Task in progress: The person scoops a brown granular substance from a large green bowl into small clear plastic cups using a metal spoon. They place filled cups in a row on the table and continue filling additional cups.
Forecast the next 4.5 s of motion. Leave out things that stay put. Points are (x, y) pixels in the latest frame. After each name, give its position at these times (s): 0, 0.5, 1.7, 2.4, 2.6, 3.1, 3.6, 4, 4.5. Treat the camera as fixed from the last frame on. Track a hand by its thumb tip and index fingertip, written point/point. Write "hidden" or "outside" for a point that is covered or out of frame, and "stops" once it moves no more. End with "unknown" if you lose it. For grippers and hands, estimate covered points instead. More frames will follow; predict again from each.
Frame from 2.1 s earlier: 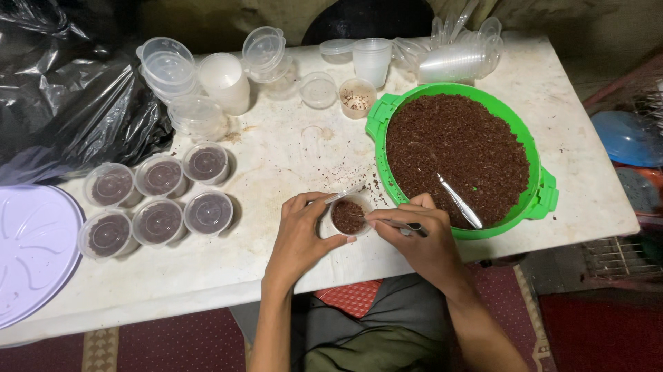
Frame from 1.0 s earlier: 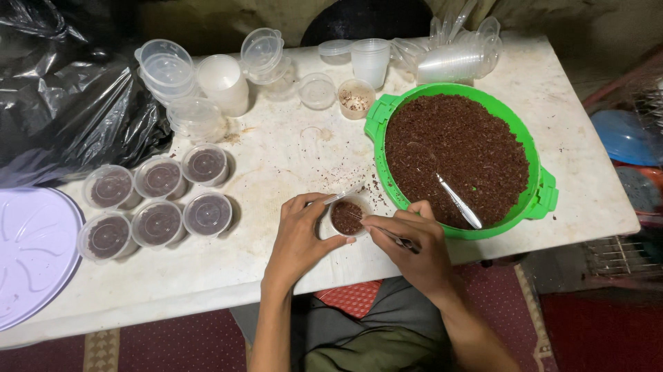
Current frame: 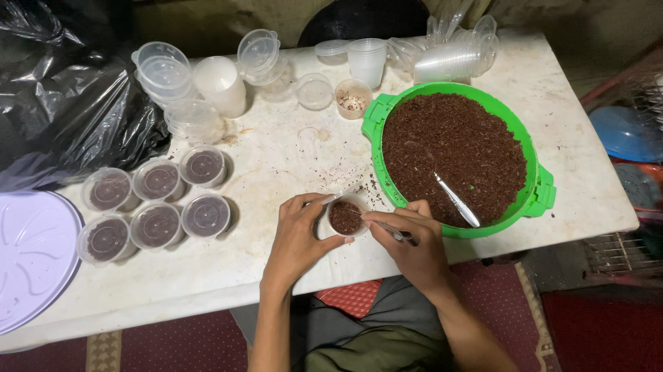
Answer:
metal tweezers: (384, 227) (382, 226) (400, 225) (400, 234) (399, 233) (402, 237) (400, 241) (395, 240) (413, 233)
right hand: (371, 220)/(361, 216) (369, 218)/(358, 213) (378, 224)/(376, 212) (375, 229)/(376, 217) (379, 228)/(377, 219) (379, 231)/(379, 220) (383, 238)/(381, 226) (379, 239)/(377, 226) (397, 230)/(397, 217)

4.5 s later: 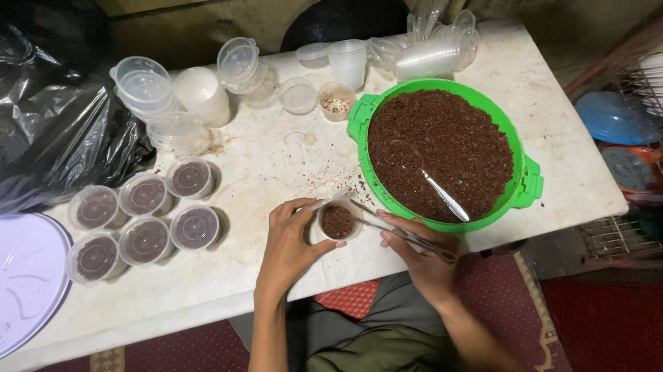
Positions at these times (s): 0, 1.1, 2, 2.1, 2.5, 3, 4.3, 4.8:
metal tweezers: (401, 231) (481, 162) (497, 173) (497, 174) (494, 176) (467, 199) (387, 231) (384, 233)
right hand: (385, 230)/(384, 217) (463, 160)/(464, 152) (482, 163)/(480, 160) (478, 165)/(475, 162) (471, 172)/(470, 164) (444, 193)/(445, 183) (365, 224)/(356, 215) (363, 229)/(356, 222)

